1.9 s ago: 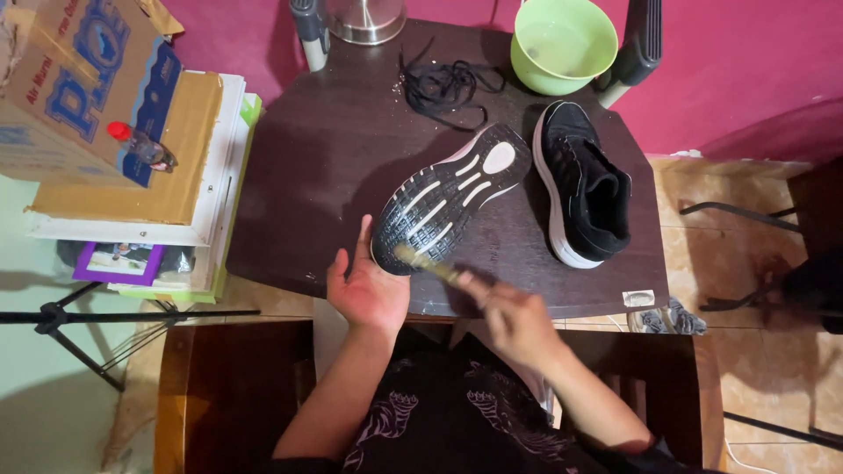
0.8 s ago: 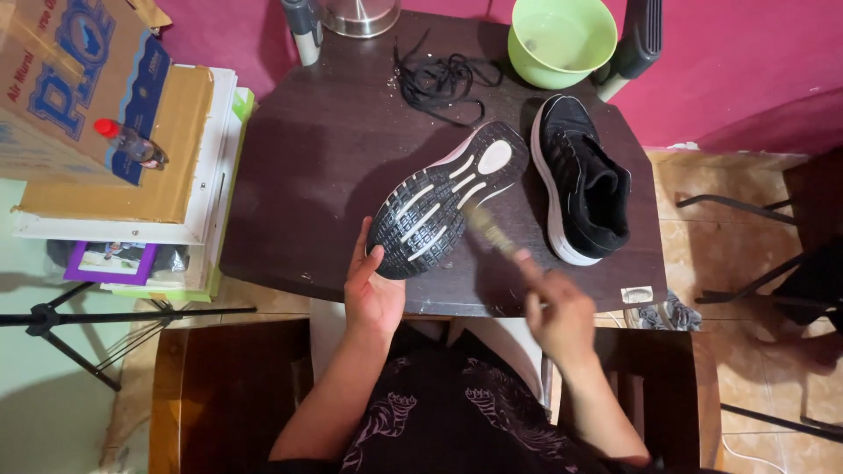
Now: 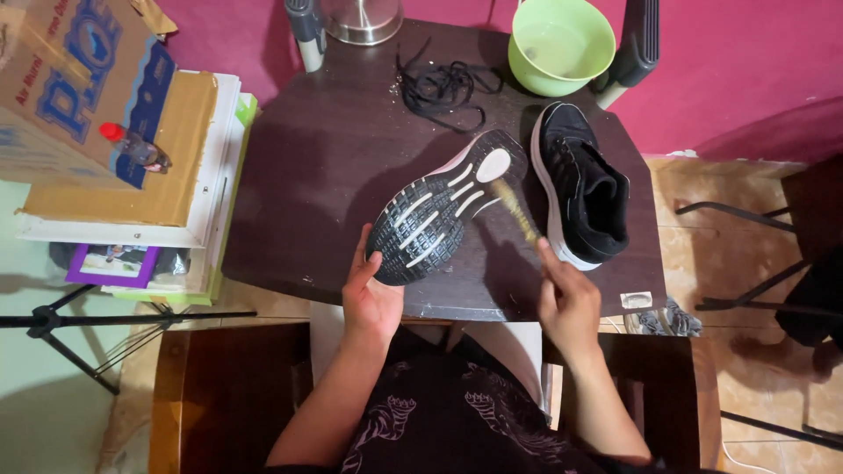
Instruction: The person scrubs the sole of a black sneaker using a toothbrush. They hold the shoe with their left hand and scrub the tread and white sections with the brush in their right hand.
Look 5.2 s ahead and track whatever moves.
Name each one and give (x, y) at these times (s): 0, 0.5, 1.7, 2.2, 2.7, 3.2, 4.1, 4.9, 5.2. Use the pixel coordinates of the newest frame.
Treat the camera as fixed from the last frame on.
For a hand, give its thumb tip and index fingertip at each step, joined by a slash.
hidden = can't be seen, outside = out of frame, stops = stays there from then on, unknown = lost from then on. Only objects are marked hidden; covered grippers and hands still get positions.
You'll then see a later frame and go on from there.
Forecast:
black sneaker with white-striped sole: (441, 208) (441, 207) (429, 214) (426, 209) stops
yellow toothbrush: (520, 217) (482, 264) (520, 210) (503, 220) (496, 206) (464, 222) (443, 217) (448, 222) (432, 246)
left hand: (380, 255)/(370, 224) (380, 252)/(369, 221) (360, 258)/(354, 223) (352, 247)/(349, 209) (354, 243)/(354, 205) stops
right hand: (548, 279)/(537, 247) (522, 308)/(503, 286) (536, 257)/(528, 239) (529, 268)/(513, 256) (514, 269)/(509, 228) (494, 277)/(478, 241) (472, 276)/(460, 241) (477, 280)/(462, 244) (460, 287)/(441, 265)

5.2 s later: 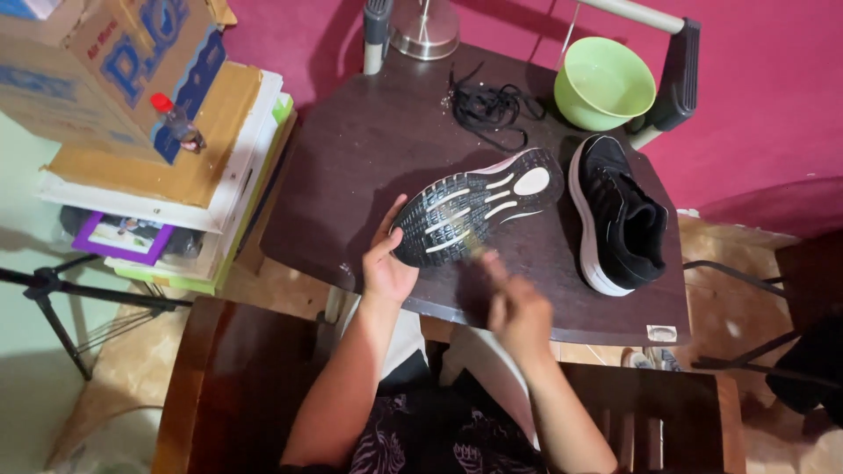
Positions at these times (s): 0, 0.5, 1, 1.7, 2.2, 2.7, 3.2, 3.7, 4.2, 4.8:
black sneaker with white-striped sole: (470, 208) (468, 210) (468, 208) (467, 208) (470, 203) (469, 206) (469, 202) (468, 204) (471, 196) (510, 219)
yellow toothbrush: (476, 246) (568, 210) (511, 219) (544, 215) (475, 251) (545, 212) (496, 241) (534, 225) (566, 237) (520, 218)
left hand: (404, 231)/(404, 195) (405, 232)/(404, 197) (402, 233)/(404, 197) (398, 232)/(403, 198) (398, 229)/(403, 197) (396, 230)/(402, 197) (398, 227)/(404, 195) (397, 230)/(400, 195) (394, 201)/(395, 180) (470, 160)/(491, 157)
right hand: (499, 290)/(484, 265) (569, 273)/(574, 237) (538, 283)/(530, 247) (572, 268)/(558, 227) (514, 301)/(497, 262) (562, 277)/(562, 234) (525, 301)/(517, 260) (552, 281)/(543, 249) (586, 281)/(581, 259) (570, 273)/(536, 229)

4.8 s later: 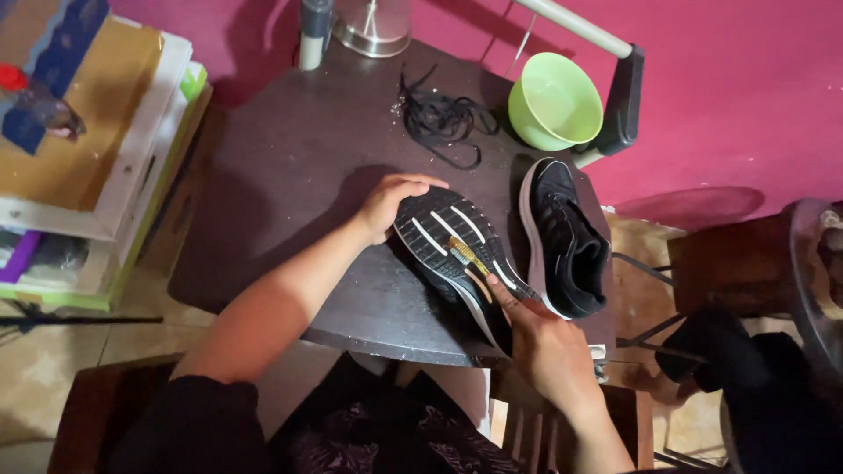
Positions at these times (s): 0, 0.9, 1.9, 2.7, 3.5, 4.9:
yellow toothbrush: (476, 262) (473, 289) (460, 272) (440, 255) (442, 253) (476, 274)
right hand: (525, 323)/(493, 275) (523, 362)/(490, 305) (516, 338)/(474, 282) (497, 319)/(458, 272) (496, 311)/(456, 270) (545, 348)/(492, 286)

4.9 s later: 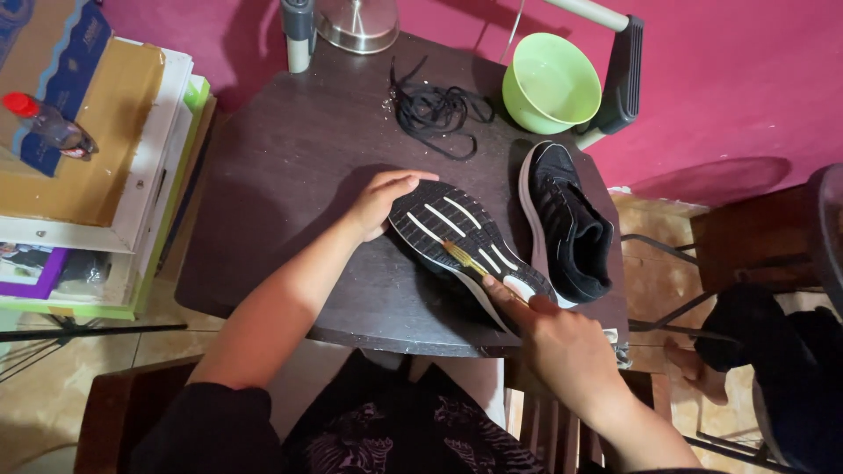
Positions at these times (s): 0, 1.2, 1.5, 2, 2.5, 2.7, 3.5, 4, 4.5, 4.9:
black sneaker with white-striped sole: (461, 244) (455, 215) (436, 230) (423, 242) stops
yellow toothbrush: (473, 265) (577, 257) (453, 272) (438, 268) (492, 250) (506, 251) (516, 236) (515, 236) (490, 260) (506, 248)
left hand: (417, 181)/(436, 179) (388, 163)/(399, 156) (342, 228)/(350, 217) (352, 253)/(337, 224) (353, 258)/(346, 233) (353, 256)/(345, 233) (351, 254)/(342, 231) stops
right hand: (547, 336)/(489, 276) (593, 335)/(589, 279) (484, 343)/(472, 291) (463, 335)/(449, 291) (512, 319)/(501, 273) (524, 311)/(514, 269) (530, 305)/(524, 259) (527, 308)/(516, 259) (516, 337)/(497, 289) (522, 310)/(513, 264)

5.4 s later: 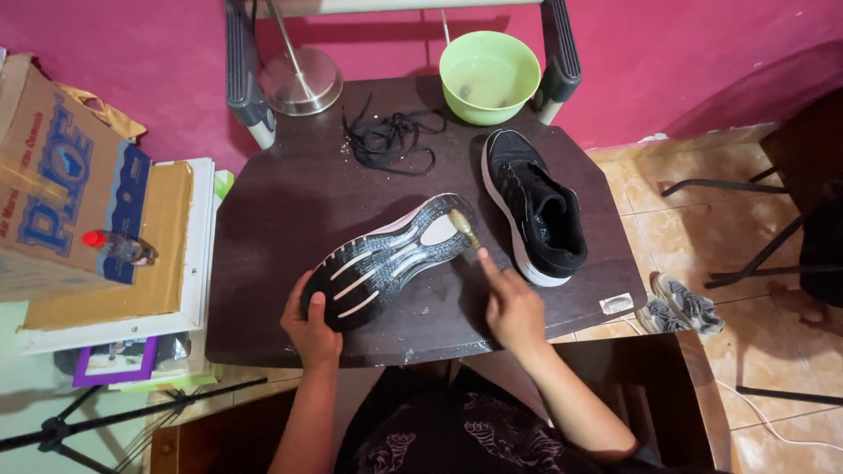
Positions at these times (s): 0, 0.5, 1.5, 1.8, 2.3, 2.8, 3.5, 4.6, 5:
yellow toothbrush: (470, 236) (459, 253) (470, 242) (457, 260) (444, 269) (466, 259) (425, 276) (447, 255) (449, 271)
right hand: (496, 294)/(480, 254) (478, 301)/(461, 267) (488, 296)/(483, 262) (478, 305)/(467, 266) (469, 310)/(461, 278) (491, 296)/(478, 259) (448, 307)/(432, 286) (475, 301)/(455, 272) (483, 310)/(466, 307)

